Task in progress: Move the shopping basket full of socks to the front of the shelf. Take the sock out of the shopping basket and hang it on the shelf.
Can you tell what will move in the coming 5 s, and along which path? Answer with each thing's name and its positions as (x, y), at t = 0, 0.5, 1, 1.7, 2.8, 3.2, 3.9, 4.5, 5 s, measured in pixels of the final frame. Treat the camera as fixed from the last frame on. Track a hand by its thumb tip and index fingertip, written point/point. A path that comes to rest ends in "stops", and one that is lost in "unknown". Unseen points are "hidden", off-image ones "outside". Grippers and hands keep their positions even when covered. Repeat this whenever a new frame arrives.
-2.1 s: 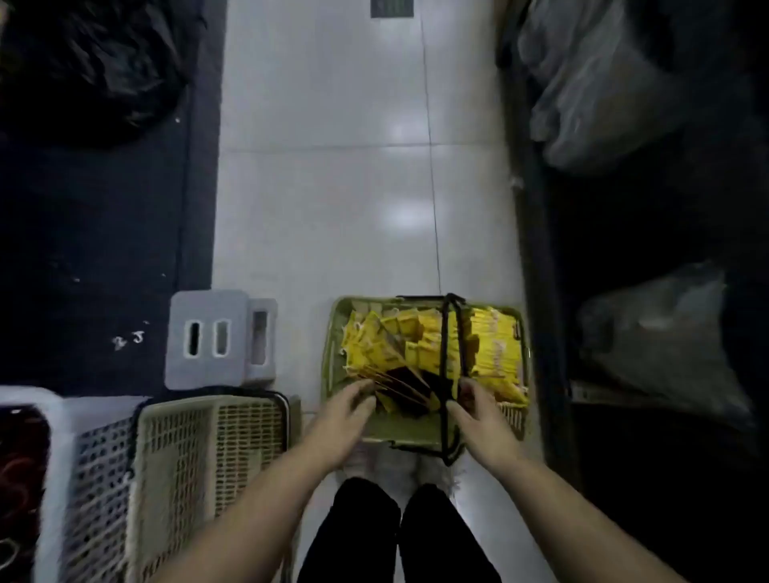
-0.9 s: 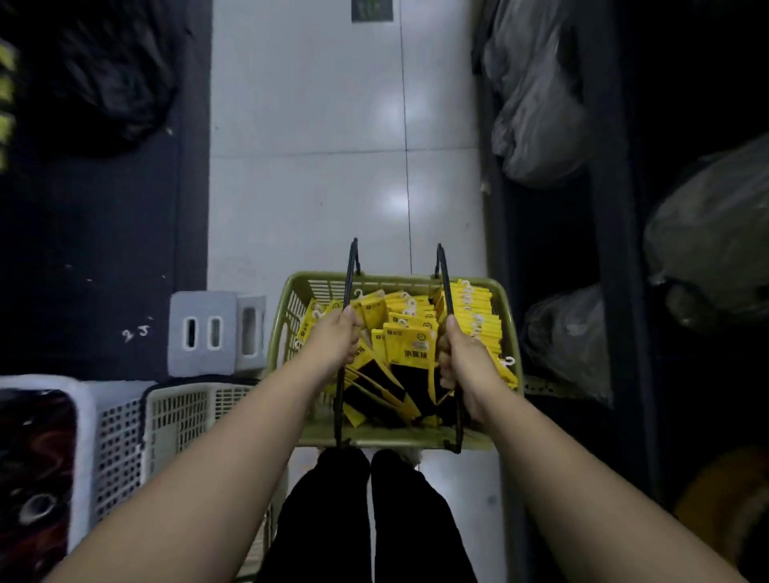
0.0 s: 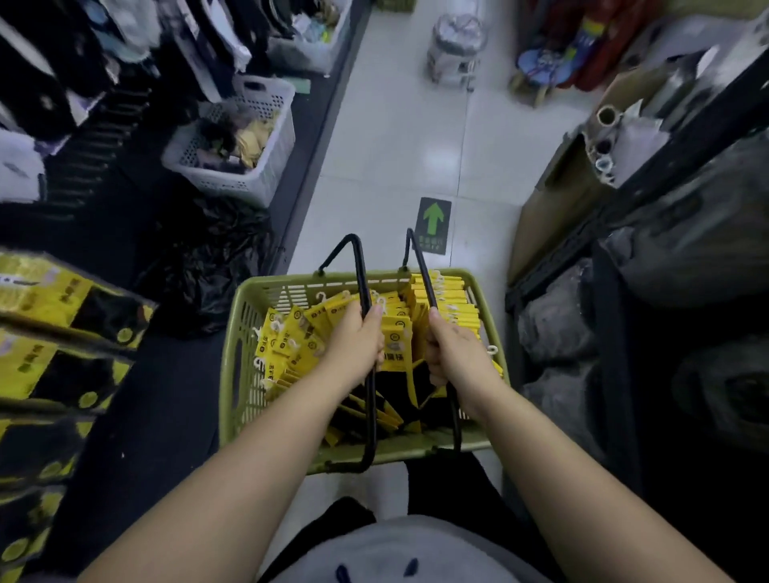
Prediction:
green shopping basket of socks: (363, 367) (452, 87) outside outside outside outside outside outside outside
left hand: (378, 299)/(382, 317) (417, 37)/(423, 55) outside outside outside outside outside outside outside
right hand: (429, 308)/(431, 342) (469, 53)/(471, 71) outside outside outside outside outside outside outside

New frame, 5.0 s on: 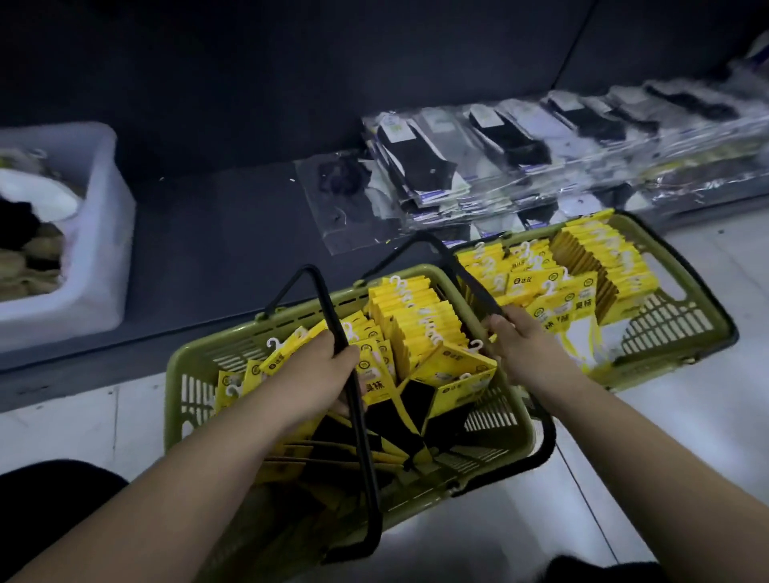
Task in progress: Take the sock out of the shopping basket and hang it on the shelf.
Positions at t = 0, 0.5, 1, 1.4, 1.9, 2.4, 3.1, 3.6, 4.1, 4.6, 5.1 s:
green shopping basket of socks: (351, 415) (372, 411) (346, 416) stops
black emblem socks on yellow card: hidden (373, 397) (373, 397) (320, 360) (264, 339) (238, 357) (252, 325) (238, 303) (191, 315) (220, 355) (269, 395)
plain black socks on yellow card: hidden hidden hidden hidden (359, 373) (318, 446) (334, 323) (237, 327) (206, 332) (247, 364) (281, 394)
black emblem socks on yellow card: hidden hidden hidden hidden hidden hidden hidden (313, 401) (315, 408) (311, 332) (292, 382)
left hand: (355, 346)/(353, 359) (191, 396)/(190, 423) (212, 410)/(196, 412) (341, 364)/(350, 343) (264, 322)/(272, 314) (231, 339)/(240, 326) (242, 307)/(248, 289) (231, 305)/(225, 280) (188, 283)/(195, 281) (212, 299)/(228, 300) (253, 318)/(272, 322)
right hand: (489, 318)/(479, 326) (501, 311)/(497, 300) (459, 381)/(451, 371) (345, 276)/(346, 291) (343, 391)/(351, 364) (333, 430)/(341, 418) (361, 294)/(354, 285) (316, 414)/(330, 382) (341, 397)/(336, 385) (347, 333)/(337, 325) (297, 387)/(323, 338)

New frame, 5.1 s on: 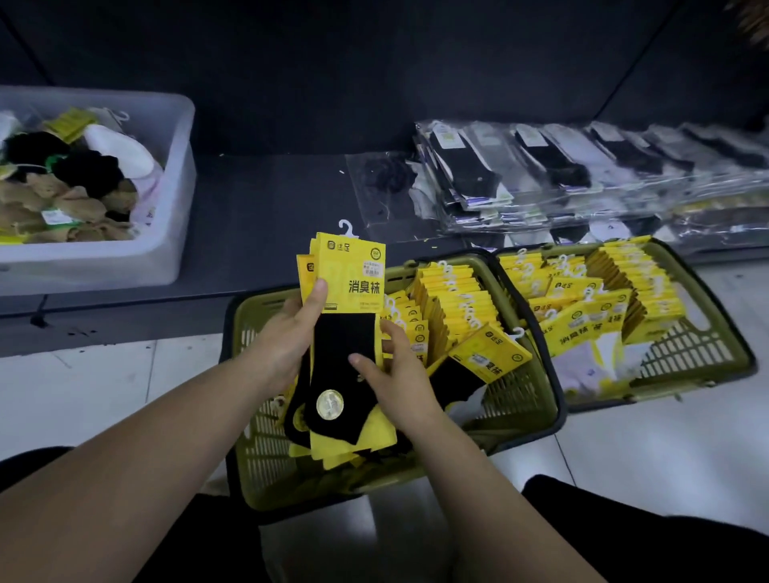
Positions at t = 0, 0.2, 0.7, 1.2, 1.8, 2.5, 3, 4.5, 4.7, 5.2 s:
black emblem socks on yellow card: (324, 355) (345, 345) (347, 303) hidden hidden hidden hidden hidden hidden hidden
plain black socks on yellow card: (336, 355) (358, 351) hidden hidden hidden hidden hidden hidden hidden hidden
black emblem socks on yellow card: (347, 346) (370, 341) (361, 310) (365, 321) (345, 322) (347, 335) (346, 336) hidden hidden hidden
black no-show socks on yellow card: (471, 367) (471, 367) (478, 310) (372, 342) (348, 336) (352, 346) (349, 347) hidden hidden hidden
pale blue socks on yellow card: hidden hidden hidden hidden hidden hidden hidden (435, 176) (482, 59) outside
cream socks on yellow card: hidden hidden hidden hidden hidden hidden hidden (362, 210) (375, 146) outside
left hand: (327, 281)/(331, 291) (363, 302)/(364, 289) (357, 279)/(354, 258) (372, 304)/(357, 273) (355, 304)/(342, 270) (359, 314)/(354, 281) (361, 317)/(355, 283) (380, 136)/(373, 126) (398, 53)/(387, 41) outside
right hand: (352, 350)/(376, 312) (434, 329)/(466, 309) (508, 269)/(513, 261) (442, 258)/(445, 254) (462, 366)/(458, 338) (459, 373)/(469, 338) (454, 364)/(477, 335) (457, 109)/(472, 76) outside outside

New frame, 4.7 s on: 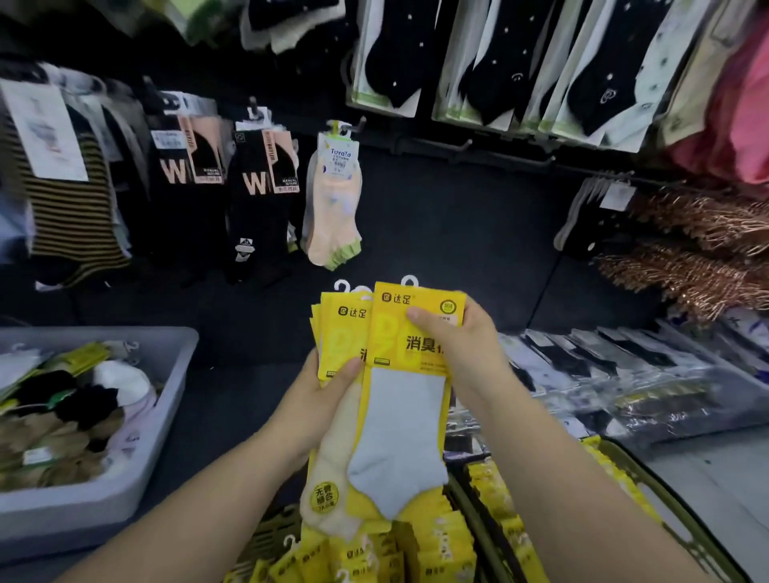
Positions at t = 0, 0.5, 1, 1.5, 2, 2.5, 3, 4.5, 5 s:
pale blue socks on yellow card: (405, 400) (494, 203) (485, 199) (479, 208) (434, 175) (434, 175) (434, 175) (434, 175) hidden
cream socks on yellow card: (342, 415) (358, 312) (362, 293) (358, 283) (360, 293) (394, 315) (433, 289) (439, 193) (439, 193)
grey socks on yellow card: hidden hidden hidden hidden hidden (344, 313) (362, 313) (367, 301) (386, 315)
left hand: (359, 357)/(352, 341) (347, 256)/(338, 249) (353, 256)/(345, 248) (349, 250)/(336, 241) (351, 251)/(344, 243) (347, 261)/(347, 253) (361, 256)/(366, 246) (351, 240)/(356, 235) (388, 271)/(376, 251)
right hand: (405, 314)/(420, 305) (487, 139)/(487, 139) (472, 133)/(469, 139) (468, 144)/(464, 144) (443, 189)/(443, 186) (399, 262)/(412, 243) (429, 206)/(422, 200) (389, 205)/(402, 206) (381, 213)/(380, 217)

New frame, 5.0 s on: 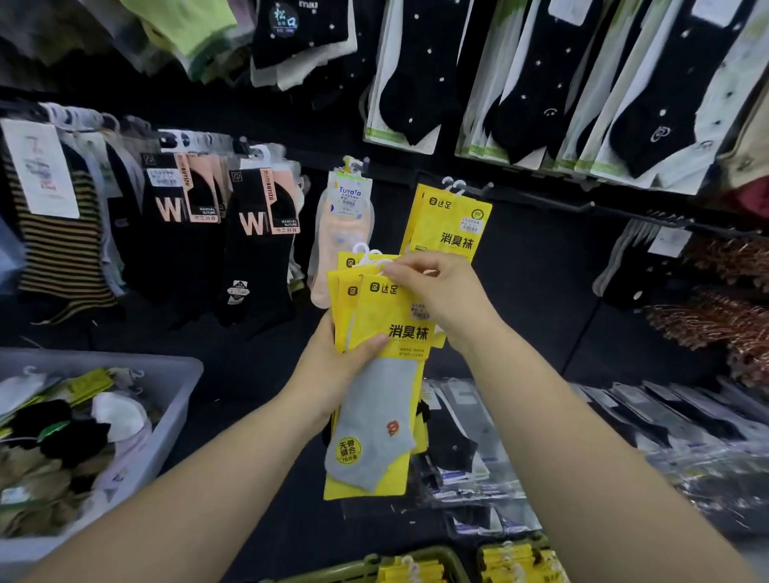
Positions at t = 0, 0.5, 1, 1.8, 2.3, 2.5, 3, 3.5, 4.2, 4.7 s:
black emblem socks on yellow card: hidden hidden hidden hidden (349, 330) (343, 335) (377, 336) (376, 339) (339, 339) (365, 342)
plain black socks on yellow card: hidden hidden hidden hidden hidden hidden hidden hidden (352, 359) (389, 374)
black emblem socks on yellow card: hidden hidden hidden hidden (357, 349) (350, 350) (386, 356) (398, 369) (457, 293) (458, 258)
black no-show socks on yellow card: hidden hidden (356, 357) (392, 365) (462, 294) (457, 278) (456, 256) (456, 256) hidden hidden
grey socks on yellow card: (382, 382) (395, 371) (485, 280) (419, 269) (419, 269) (419, 269) hidden hidden hidden hidden
left hand: (387, 329)/(376, 303) (385, 305)/(386, 280) (343, 284)/(354, 280) (388, 289)/(390, 268) (334, 285)/(345, 279) (332, 287)/(343, 282) (367, 290)/(370, 276) (380, 297)/(385, 277) (320, 295)/(337, 288) (361, 295)/(365, 281)
right hand: (382, 263)/(381, 268) (426, 258)/(421, 263) (495, 168)/(485, 175) (381, 258)/(414, 253) (504, 181)/(496, 182) (481, 190)/(471, 183) (384, 243)/(407, 243) (406, 260)/(415, 261) (470, 196)/(470, 199) (377, 269)/(402, 261)

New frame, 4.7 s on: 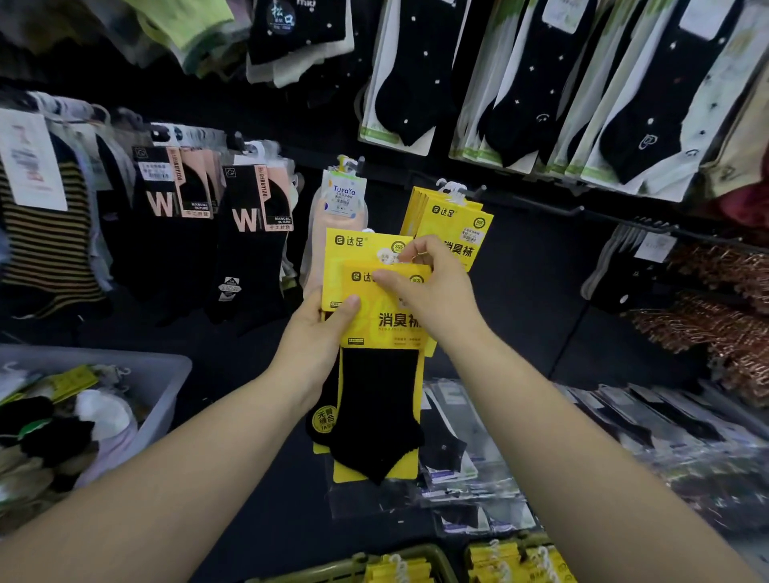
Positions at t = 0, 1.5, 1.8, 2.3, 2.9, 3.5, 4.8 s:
black emblem socks on yellow card: (358, 340) (391, 328) (442, 301) (433, 285) (407, 247) (397, 275) hidden
left hand: (354, 294)/(359, 280) (367, 291)/(388, 286) (409, 300)/(407, 271) (356, 322)/(373, 304) (339, 340)/(357, 327) (307, 538)/(326, 538) outside
right hand: (371, 268)/(395, 260) (411, 228)/(407, 225) (488, 193)/(490, 185) (481, 197)/(484, 186) (415, 235)/(425, 210) (339, 509)/(337, 488) outside

